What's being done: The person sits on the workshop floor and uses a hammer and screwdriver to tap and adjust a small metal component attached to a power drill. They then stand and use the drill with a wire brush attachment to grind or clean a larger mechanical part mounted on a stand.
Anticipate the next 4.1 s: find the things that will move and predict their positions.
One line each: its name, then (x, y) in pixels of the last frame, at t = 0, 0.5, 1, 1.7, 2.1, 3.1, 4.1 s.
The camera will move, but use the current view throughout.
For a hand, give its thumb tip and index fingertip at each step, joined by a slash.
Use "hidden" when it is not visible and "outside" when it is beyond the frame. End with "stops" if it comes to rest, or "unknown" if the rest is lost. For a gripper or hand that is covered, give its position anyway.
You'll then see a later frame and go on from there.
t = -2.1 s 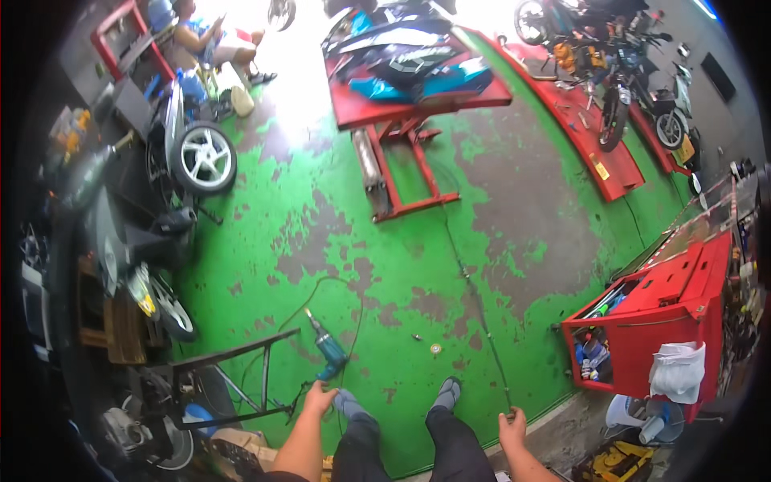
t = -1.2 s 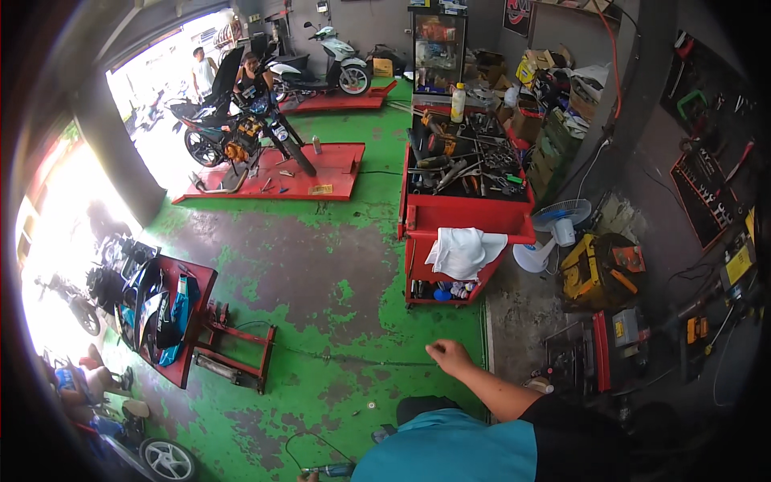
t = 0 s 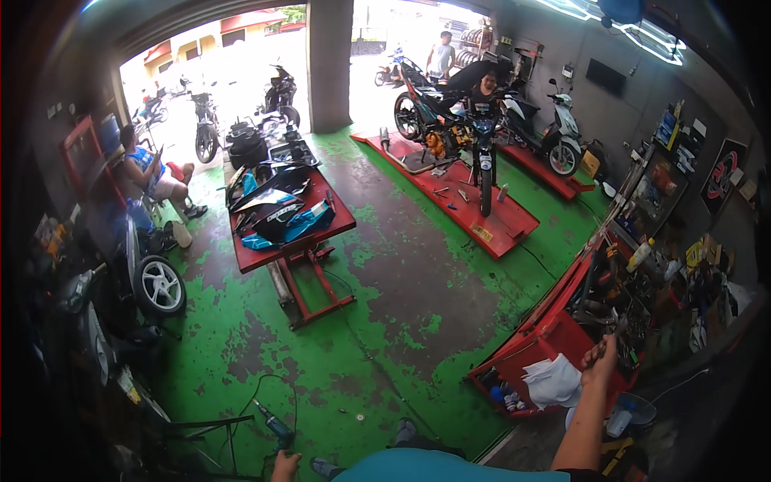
teal corded power drill: (277, 428) (277, 428) (277, 428) (274, 422) (278, 422) (322, 442) (320, 453)
silver locking pliers: (611, 330) (488, 362) (327, 396) (333, 405) (339, 403) (337, 423) (344, 422)
left hand: (300, 454)/(290, 450) (268, 467)/(261, 465) (281, 451)/(274, 450) (286, 420)/(265, 426) (288, 423)/(269, 424) (332, 449)/(312, 440) (328, 429)/(320, 431)
right hand: (611, 335)/(605, 348) (464, 408)/(465, 352) (332, 418)/(323, 399) (333, 429)/(326, 402) (338, 423)/(331, 402) (349, 426)/(344, 422) (353, 425)/(349, 422)

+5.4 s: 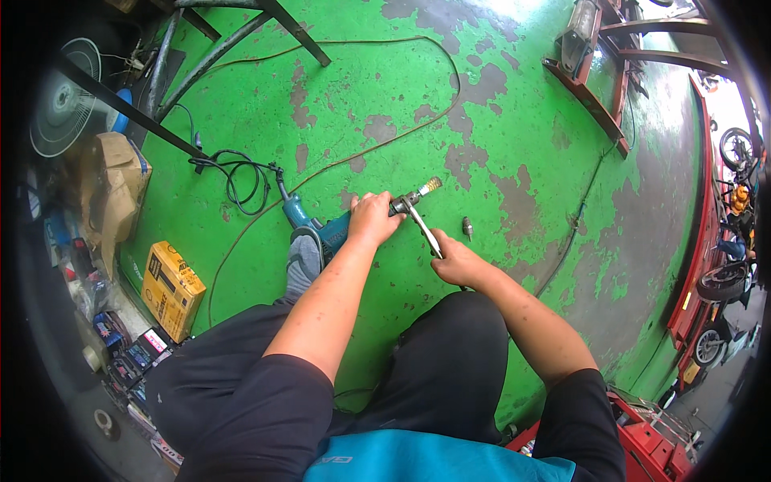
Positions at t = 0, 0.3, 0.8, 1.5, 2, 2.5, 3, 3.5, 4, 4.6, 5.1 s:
silver locking pliers: (423, 228) (421, 227) (422, 229) (432, 220) (435, 222) (432, 226) (447, 214) (440, 216) stops
left hand: (402, 217)/(390, 205) (400, 214)/(389, 199) (421, 244)/(432, 250) (434, 214)/(445, 228) (434, 219)/(439, 229) (427, 221)/(433, 238) (450, 212)/(447, 231) (448, 212)/(440, 224) (450, 212)/(449, 222) stops
right hand: (439, 257)/(432, 234) (439, 260)/(434, 243) (427, 255)/(436, 240) (457, 245)/(463, 260) (464, 269)/(466, 270) (459, 277)/(460, 280) (476, 262)/(475, 271) (472, 258)/(470, 277) (482, 257)/(474, 277) (474, 259)/(472, 266) (473, 255)/(481, 252)

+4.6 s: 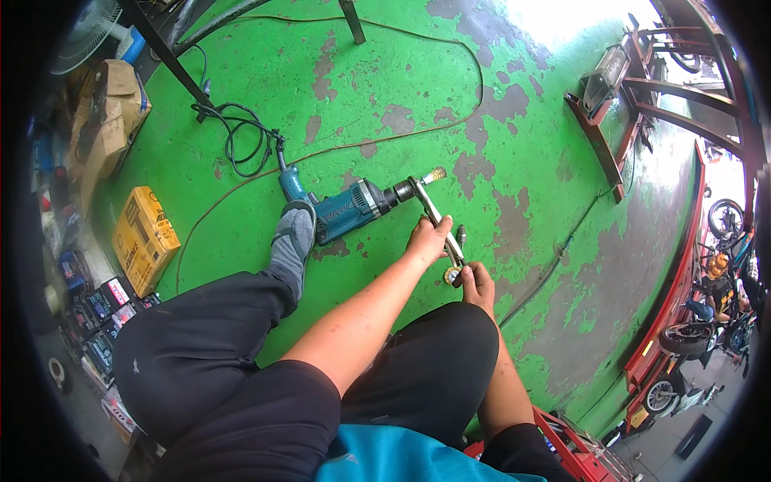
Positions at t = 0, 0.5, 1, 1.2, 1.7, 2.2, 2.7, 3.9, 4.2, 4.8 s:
right hand: (463, 268)/(460, 274) (464, 264)/(470, 262) (442, 242)/(452, 244) (439, 244)/(456, 246) (468, 262)/(467, 279) (470, 259)/(458, 281) (472, 258)/(461, 278) (433, 244)/(451, 244) stops

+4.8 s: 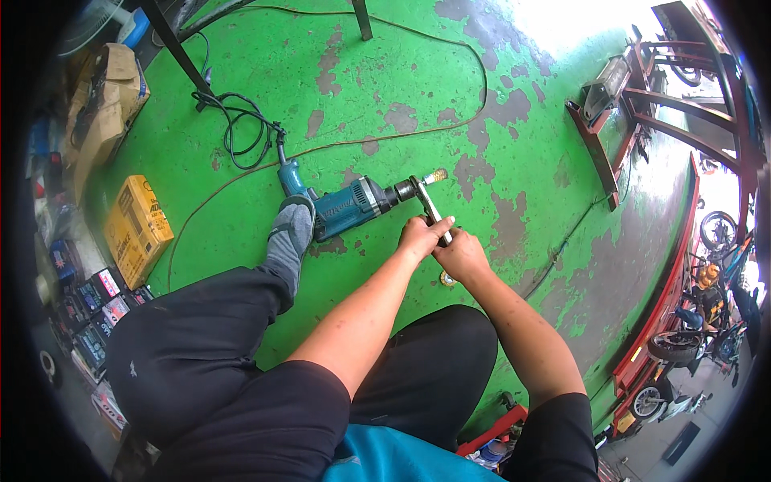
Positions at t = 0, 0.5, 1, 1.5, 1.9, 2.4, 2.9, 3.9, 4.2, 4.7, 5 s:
teal corded power drill: (346, 207) (346, 207) (346, 207) (346, 207) (346, 207) (346, 207) (346, 207) (334, 207) (365, 208) (401, 197) (402, 189)
silver locking pliers: (431, 211) (432, 210) (436, 215) (437, 217) (434, 211) (434, 211) (434, 209) (418, 146) (428, 143) (427, 106) (430, 115)
left hand: (451, 219)/(443, 229) (448, 222)/(443, 227) (450, 216)/(445, 228) (450, 215)/(445, 227) (448, 216)/(441, 229) (451, 218)/(444, 230) (452, 216)/(440, 227) (378, 217)/(361, 176) (399, 216)/(364, 183) (424, 184)/(383, 184) (422, 184)/(382, 192)
right hand: (435, 245)/(447, 244) (436, 246)/(449, 240) (475, 257)/(459, 281) (467, 263)/(467, 272) (434, 245)/(453, 256) (433, 244)/(456, 257) (437, 241)/(454, 246) (416, 132)/(427, 129) (436, 138)/(439, 133) (477, 95)/(470, 90) (478, 106)/(472, 98)

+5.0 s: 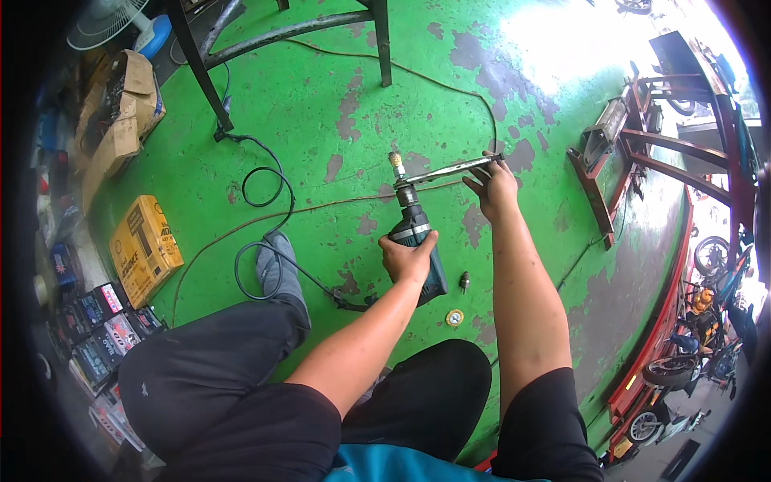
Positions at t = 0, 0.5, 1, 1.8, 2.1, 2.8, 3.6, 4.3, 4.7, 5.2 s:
teal corded power drill: (416, 237) (408, 238) (436, 250) (448, 265) (469, 245) stops
silver locking pliers: (447, 170) (422, 169) (436, 183) (407, 200) (416, 193) (423, 194) stops
left hand: (434, 233)/(395, 238) (426, 232)/(388, 245) (456, 241)/(419, 254) (440, 256)/(424, 275) (448, 267)/(435, 270) (401, 301)/(381, 303) (372, 287)/(369, 260) (394, 144)/(388, 129) (308, 226)/(315, 197) (655, 158)/(575, 130)
right hand: (490, 160)/(484, 151) (461, 153)/(453, 156) (467, 256)/(473, 253) (464, 243)/(472, 256) (481, 223)/(489, 230) (482, 234)/(504, 219) (460, 346)/(489, 337) (483, 371)/(511, 363) (391, 436)/(394, 431) (244, 469)/(247, 462)

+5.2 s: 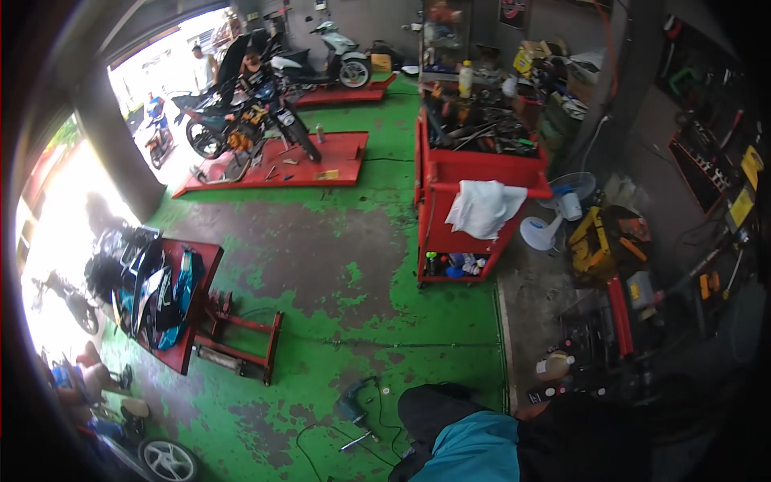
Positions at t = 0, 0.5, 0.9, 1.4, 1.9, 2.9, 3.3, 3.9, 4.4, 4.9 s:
hammer with dark handle: (435, 120) (435, 120) (439, 113) (498, 101) (541, 117) (329, 313) (282, 391) (253, 384) (235, 421) (211, 428)
long screwdriver: hidden (473, 138) (473, 138) (469, 134) (459, 116) outside (526, 439) (472, 421) (458, 408) (372, 422)
left hand: (346, 478)/(340, 474) (302, 393)/(293, 383) (409, 171)/(403, 164) (465, 136)/(464, 129) (458, 129)/(453, 128) outside (535, 452)/(538, 450) (481, 424)/(484, 423) (476, 406)/(482, 403) (398, 406)/(414, 402)
right hand: (510, 425)/(510, 422) (471, 192)/(471, 196) (443, 141)/(438, 141) (508, 112)/(502, 98) (550, 127)/(551, 118) (334, 320)/(339, 312) (292, 399)/(289, 393) (263, 390)/(261, 384) (243, 424)/(241, 419) (218, 427)/(213, 424)

